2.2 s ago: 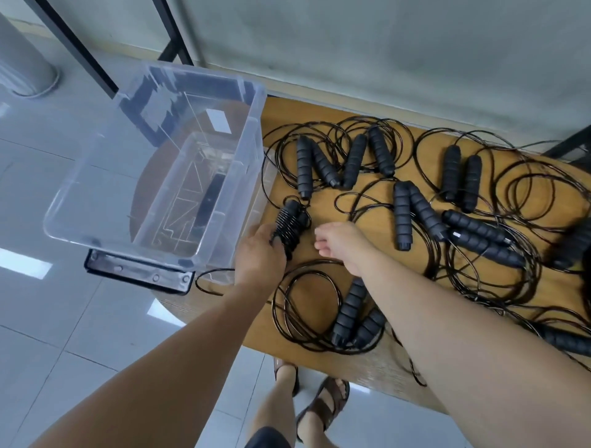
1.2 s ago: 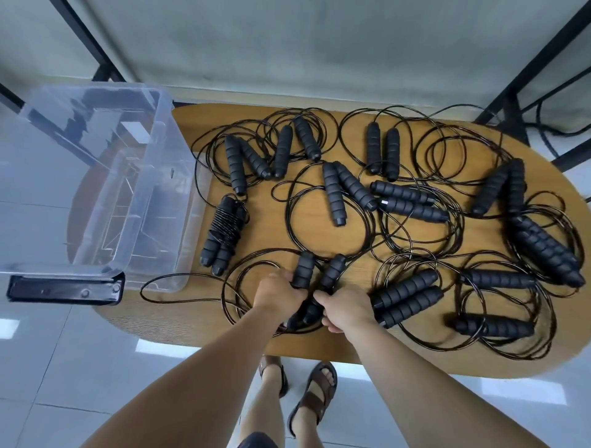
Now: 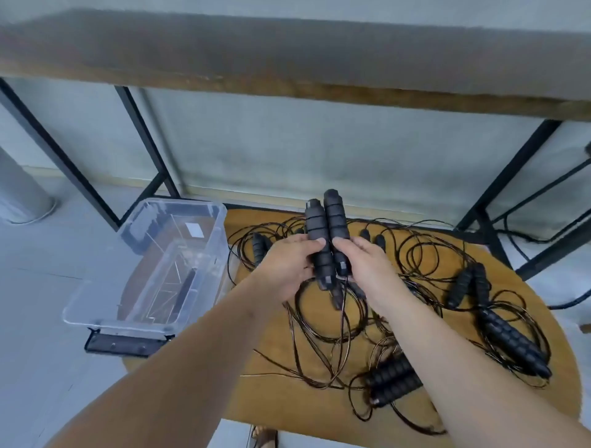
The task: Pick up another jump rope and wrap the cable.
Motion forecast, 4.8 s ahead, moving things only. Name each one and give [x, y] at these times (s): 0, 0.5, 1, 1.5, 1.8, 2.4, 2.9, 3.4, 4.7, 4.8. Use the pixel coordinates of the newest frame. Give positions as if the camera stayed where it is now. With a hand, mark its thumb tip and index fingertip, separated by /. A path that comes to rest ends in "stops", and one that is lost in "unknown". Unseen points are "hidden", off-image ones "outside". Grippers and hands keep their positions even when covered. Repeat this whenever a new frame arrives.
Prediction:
black jump rope with foam handles: [328, 240] [366, 191] [398, 218] [382, 177] [372, 168] [352, 162] [319, 129] [344, 124] [361, 118] [353, 121]
left hand: [322, 245]/[327, 242] [372, 186]/[367, 193] [374, 232]/[391, 177] [363, 209]/[355, 183] [365, 199]/[349, 176] [347, 179]/[327, 171] [321, 119]/[322, 144] [359, 115]/[354, 143] [335, 154]/[330, 128] [336, 154]/[330, 106]
right hand: [333, 237]/[326, 243] [368, 201]/[361, 195] [400, 217]/[381, 214] [400, 183]/[386, 157] [384, 146]/[375, 140] [415, 79]/[378, 129] [375, 150]/[354, 168] [347, 176]/[339, 202] [347, 137]/[345, 138] [336, 144]/[334, 151]

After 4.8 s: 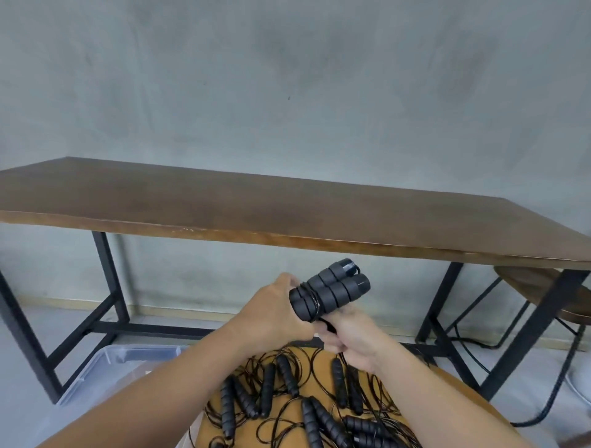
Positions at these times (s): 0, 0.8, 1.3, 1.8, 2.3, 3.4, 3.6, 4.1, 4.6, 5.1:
black jump rope with foam handles: [325, 292] [319, 339] [323, 323] [300, 320] [311, 348] [317, 325] [308, 313] [305, 323] [313, 348] [321, 373]
left hand: [316, 327]/[307, 282] [292, 351]/[313, 318] [306, 357]/[318, 310] [288, 334]/[294, 286] [299, 354]/[316, 313] [303, 361]/[313, 334] [298, 342]/[303, 302] [311, 339]/[301, 290] [315, 362]/[315, 319] [312, 395]/[314, 353]
right hand: [313, 310]/[312, 319] [314, 313]/[320, 311] [320, 310]/[311, 313] [298, 354]/[300, 381] [312, 333]/[318, 331] [310, 324]/[307, 328] [307, 333]/[302, 348] [308, 349]/[309, 363] [308, 346]/[314, 343] [309, 346]/[319, 337]

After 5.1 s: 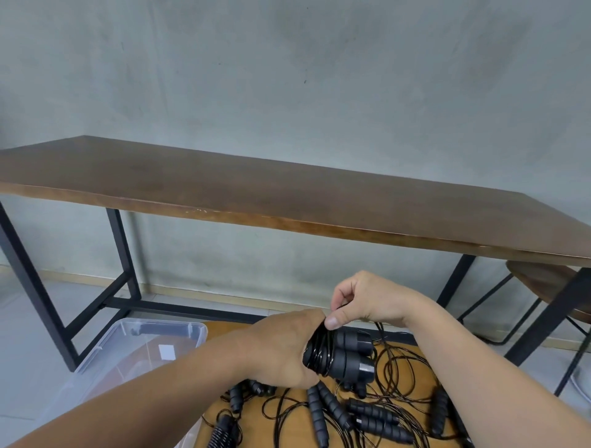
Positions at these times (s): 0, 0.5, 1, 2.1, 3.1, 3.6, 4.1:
black jump rope with foam handles: [332, 353] [332, 345] [335, 338] [331, 329] [324, 308] [306, 301] [318, 334]
left hand: [323, 373]/[326, 334] [328, 336]/[324, 326] [331, 365]/[339, 317] [325, 334]/[334, 300] [314, 338]/[325, 306] [298, 317]/[300, 281] [309, 345]/[328, 310]
right hand: [321, 326]/[331, 319] [338, 317]/[328, 313] [335, 318]/[322, 322] [332, 330]/[337, 331] [335, 302]/[325, 312] [314, 327]/[320, 354] [326, 334]/[328, 331]

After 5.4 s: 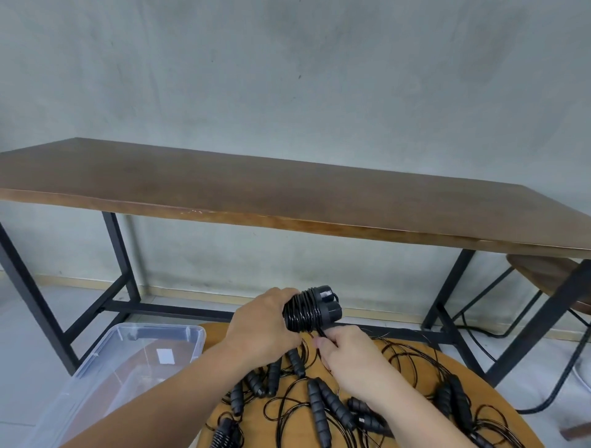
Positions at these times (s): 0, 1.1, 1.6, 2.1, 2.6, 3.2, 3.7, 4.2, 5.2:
black jump rope with foam handles: [307, 309] [321, 351] [319, 334] [309, 321] [314, 325] [319, 334] [315, 337] [336, 339] [343, 333]
left hand: [302, 328]/[305, 284] [302, 365]/[336, 325] [311, 372]/[332, 348] [323, 336]/[334, 315] [344, 319]/[339, 293] [347, 309]/[348, 292] [345, 321]/[338, 301] [352, 355]/[350, 302] [354, 355]/[346, 307]
right hand: [315, 333]/[314, 358] [333, 338]/[336, 333] [338, 296]/[339, 311] [336, 286]/[322, 295] [333, 297]/[324, 294] [332, 309]/[325, 296] [332, 323]/[322, 304] [360, 319]/[339, 319] [363, 312]/[357, 313]

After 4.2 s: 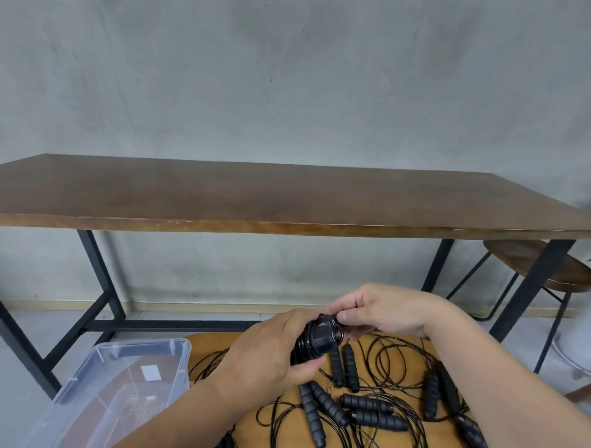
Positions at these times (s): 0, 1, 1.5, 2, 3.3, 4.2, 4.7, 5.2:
black jump rope with foam handles: [314, 339] [320, 332] [319, 320] [315, 331] [325, 346] [319, 323] [313, 333] [310, 349]
left hand: [329, 353]/[326, 302] [332, 353]/[322, 307] [330, 340]/[318, 300] [327, 349]/[317, 312] [340, 358]/[338, 326] [331, 330]/[328, 308] [324, 327]/[323, 307] [316, 305]/[318, 301]
right hand: [338, 317]/[318, 319] [338, 310]/[333, 311] [334, 299]/[332, 299] [328, 315]/[326, 306] [347, 340]/[349, 335] [344, 327]/[338, 315] [339, 335]/[347, 334] [331, 338]/[331, 334]

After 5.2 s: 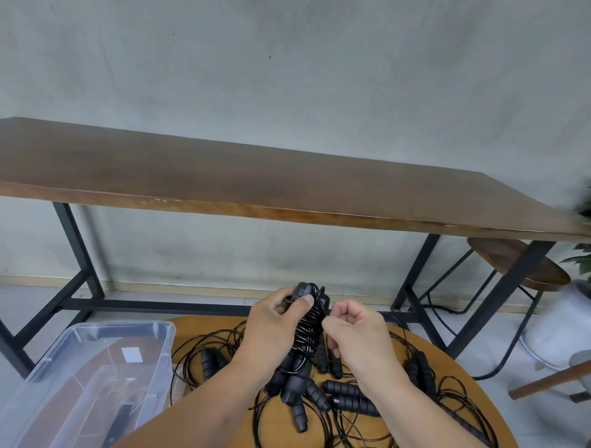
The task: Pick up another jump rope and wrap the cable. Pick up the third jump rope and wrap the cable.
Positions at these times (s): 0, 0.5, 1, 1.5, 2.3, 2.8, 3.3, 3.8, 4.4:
black jump rope with foam handles: [208, 436] [208, 436] [208, 436] [208, 436] [208, 436] [197, 430] [201, 419] [209, 434] [209, 434]
black jump rope with foam handles: [303, 337] [317, 322] [339, 328] [291, 358] [234, 442] outside [233, 433] [239, 430] [239, 430]
black jump rope with foam handles: [306, 406] [306, 406] [306, 406] [306, 406] [306, 406] [306, 406] [306, 406] [299, 390] [304, 397]
left hand: [312, 294]/[314, 290] [333, 326]/[326, 302] [322, 305]/[321, 296] [255, 347]/[268, 335] outside/[233, 434] outside/[194, 437] [217, 436]/[220, 418] [298, 390]/[286, 396] [293, 380]/[309, 394]
right hand: [325, 327]/[326, 324] [344, 344]/[343, 341] [326, 333]/[326, 320] [295, 338]/[290, 337] outside/[249, 439] [236, 446]/[248, 430] [248, 430]/[252, 423] [305, 384]/[307, 371] [308, 400]/[307, 402]

